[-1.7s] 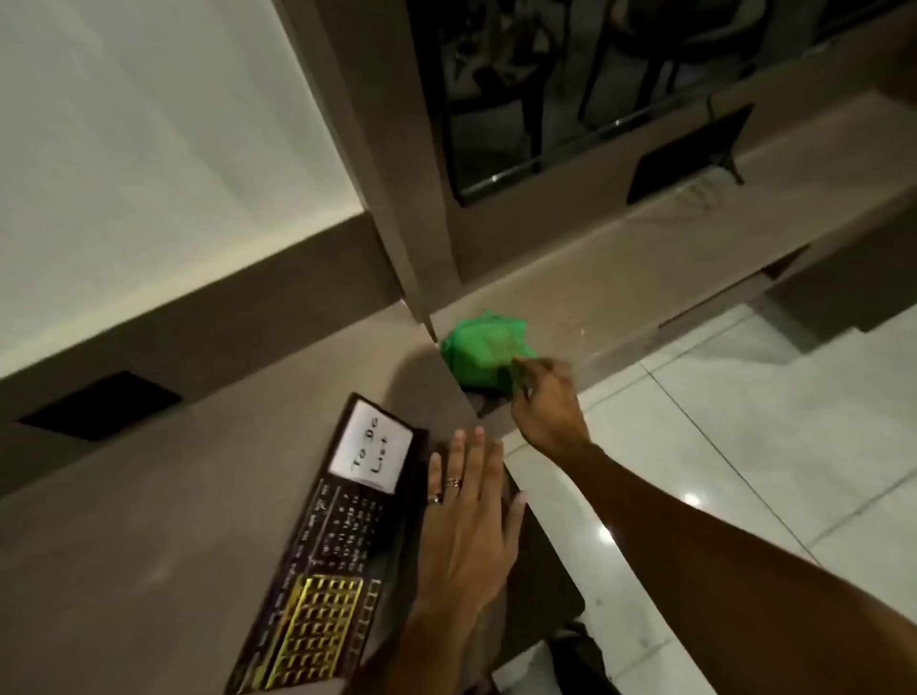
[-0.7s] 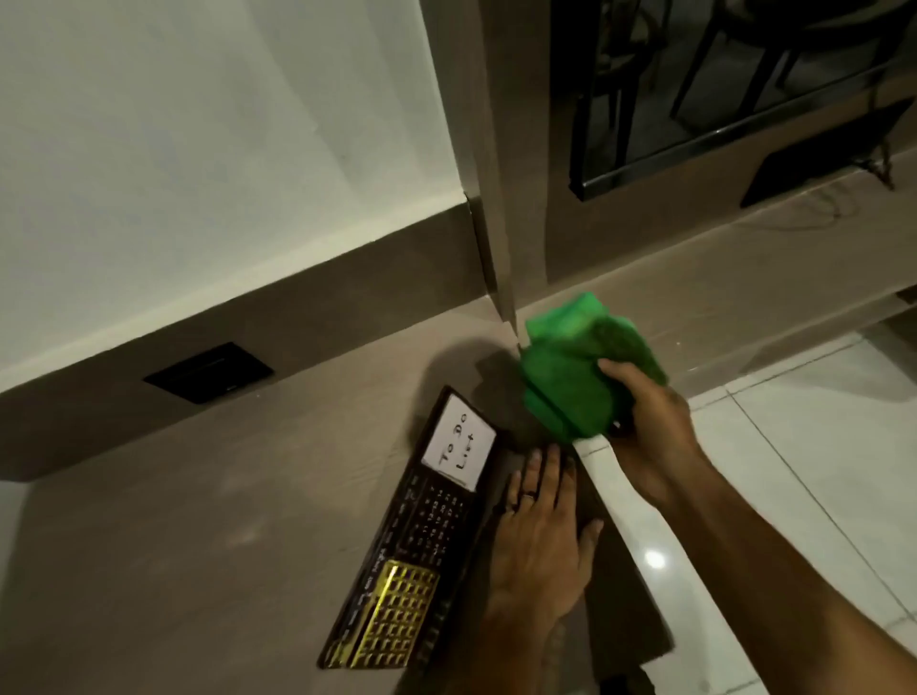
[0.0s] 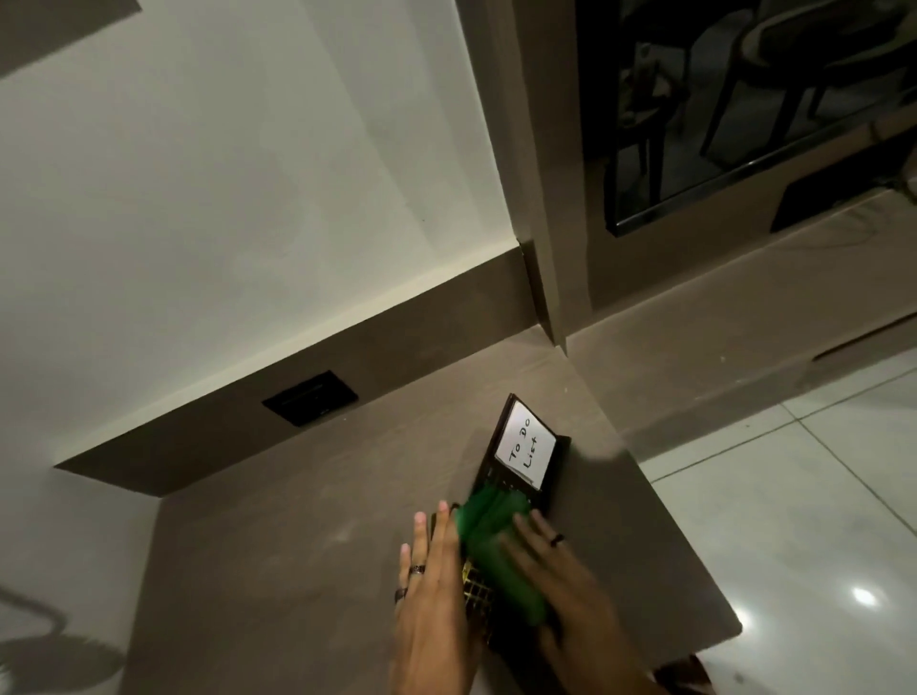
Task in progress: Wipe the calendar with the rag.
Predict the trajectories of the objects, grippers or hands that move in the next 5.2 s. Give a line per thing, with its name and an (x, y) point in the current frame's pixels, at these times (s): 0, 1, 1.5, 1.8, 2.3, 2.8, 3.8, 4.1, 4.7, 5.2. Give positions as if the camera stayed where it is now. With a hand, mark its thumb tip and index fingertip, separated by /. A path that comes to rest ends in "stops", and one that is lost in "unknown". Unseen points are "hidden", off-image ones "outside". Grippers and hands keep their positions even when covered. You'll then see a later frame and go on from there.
green rag: (502, 552) (507, 567) (551, 529) (557, 523) (522, 517) (478, 594) (528, 581) (583, 441) (525, 594) (542, 582)
left hand: (480, 605)/(437, 492) (478, 599)/(445, 496) (462, 607)/(452, 500) (481, 619)/(424, 520) (470, 606)/(441, 525) (463, 588)/(441, 533) (482, 598)/(442, 513) (480, 600)/(444, 512) (483, 602)/(438, 512) (482, 596)/(436, 509)
right hand: (534, 601)/(497, 533) (510, 592)/(488, 556) (564, 567)/(536, 529) (579, 566)/(545, 512) (534, 570)/(507, 515) (478, 673)/(437, 620) (543, 630)/(518, 597) (604, 457)/(577, 440) (529, 643)/(512, 617) (541, 633)/(510, 587)

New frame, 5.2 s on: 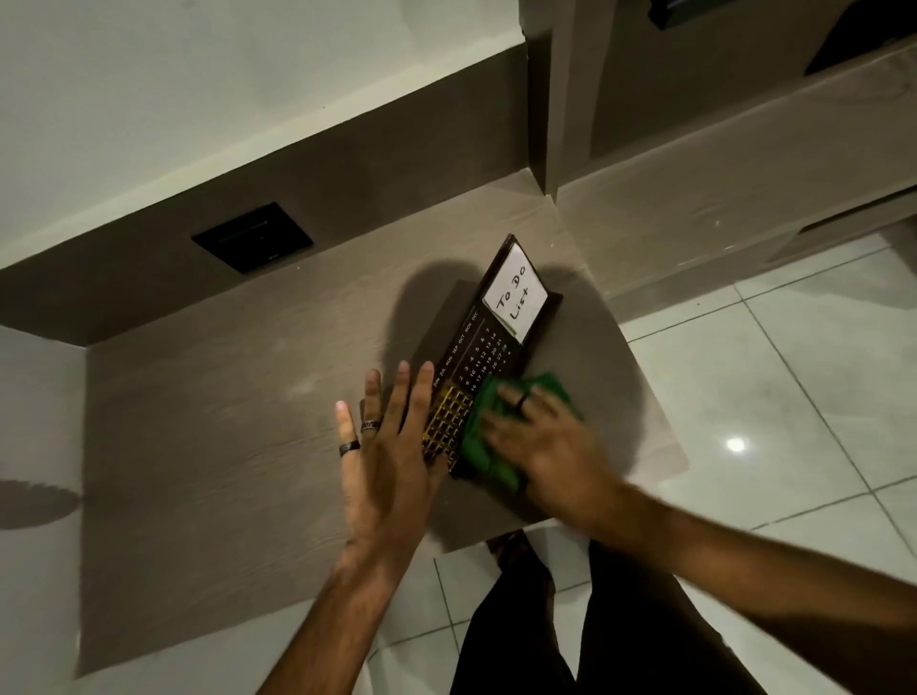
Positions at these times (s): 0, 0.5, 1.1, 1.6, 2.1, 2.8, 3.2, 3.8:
green rag: (516, 430) (563, 310) (571, 286) (508, 413) (497, 351) (459, 424) (521, 257) (493, 437)
right hand: (509, 472)/(483, 435) (587, 341)/(556, 300) (596, 300)/(566, 281) (547, 415)/(503, 361) (521, 378)/(485, 326) (463, 458)/(425, 429) (551, 291)/(524, 234) (511, 469)/(476, 430)

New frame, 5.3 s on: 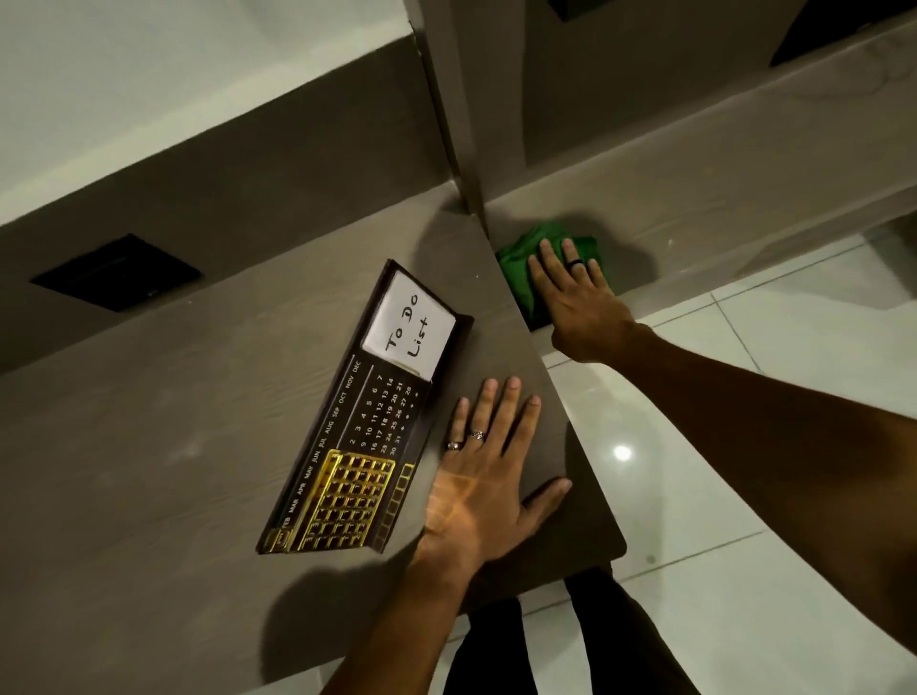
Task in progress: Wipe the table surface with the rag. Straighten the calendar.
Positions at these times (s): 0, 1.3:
green rag: (547, 269) (522, 280)
dark desk calendar with to-do note: (372, 418) (289, 362)
left hand: (565, 474)/(531, 392) (226, 449)/(193, 349)
right hand: (555, 324)/(536, 249) (397, 372)/(392, 336)

